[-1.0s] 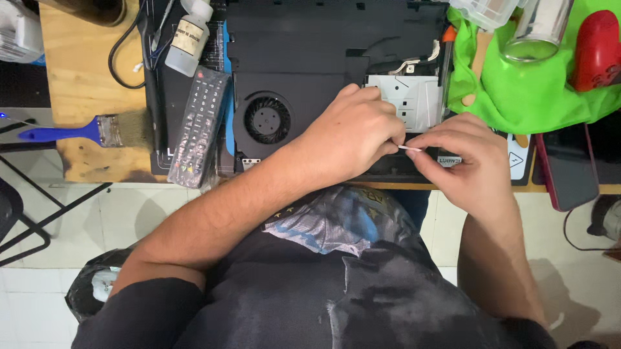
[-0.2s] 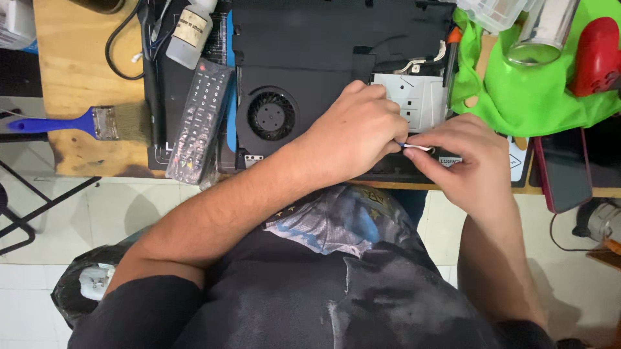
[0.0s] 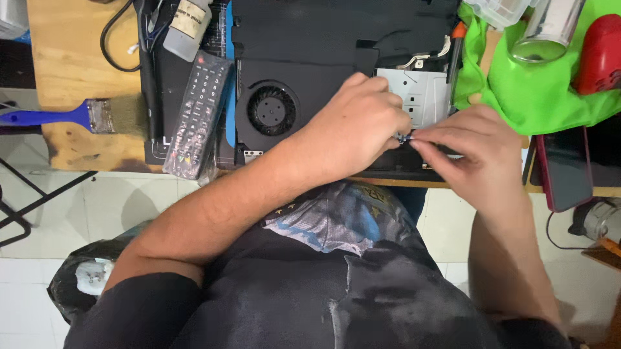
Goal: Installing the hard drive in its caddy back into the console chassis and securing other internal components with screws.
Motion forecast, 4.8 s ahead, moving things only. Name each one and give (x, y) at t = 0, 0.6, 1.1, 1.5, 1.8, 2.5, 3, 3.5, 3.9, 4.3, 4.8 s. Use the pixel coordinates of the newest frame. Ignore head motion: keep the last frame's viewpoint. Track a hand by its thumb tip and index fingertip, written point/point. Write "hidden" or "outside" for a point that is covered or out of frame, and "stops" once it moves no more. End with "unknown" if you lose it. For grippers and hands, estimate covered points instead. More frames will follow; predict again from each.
left hand: (401, 150)/(391, 146) (390, 116)/(394, 112) (391, 117)/(392, 113) (392, 120)/(394, 111) (392, 118)/(393, 113) (390, 119)/(391, 114) (391, 120)/(390, 115) (392, 121)/(388, 117) (393, 122)/(388, 117) (390, 121)/(385, 119) (387, 118)/(386, 118)
right hand: (411, 144)/(416, 143) (399, 135)/(404, 144) (404, 133)/(403, 145) (404, 134)/(406, 144) (405, 133)/(409, 144) (404, 134)/(407, 145) (407, 132)/(409, 145) (406, 129)/(415, 147) (404, 132)/(417, 148) (403, 130)/(420, 151) (405, 131)/(407, 143)

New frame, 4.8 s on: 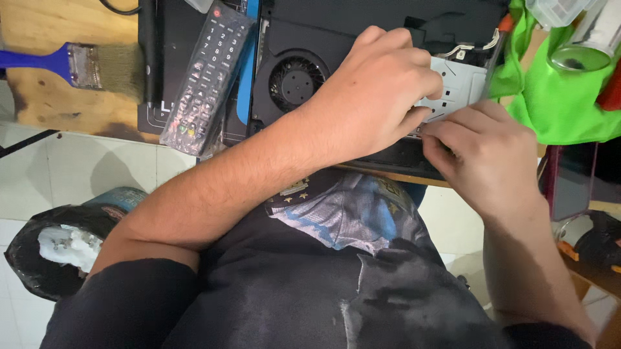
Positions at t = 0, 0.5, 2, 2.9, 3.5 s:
left hand: (421, 111)/(420, 111) (422, 110)/(418, 112) (331, 167)/(341, 126) (342, 114)/(344, 37) (343, 94)/(348, 19)
right hand: (432, 126)/(433, 140) (431, 125)/(431, 140) (440, 183)/(457, 171) outside outside

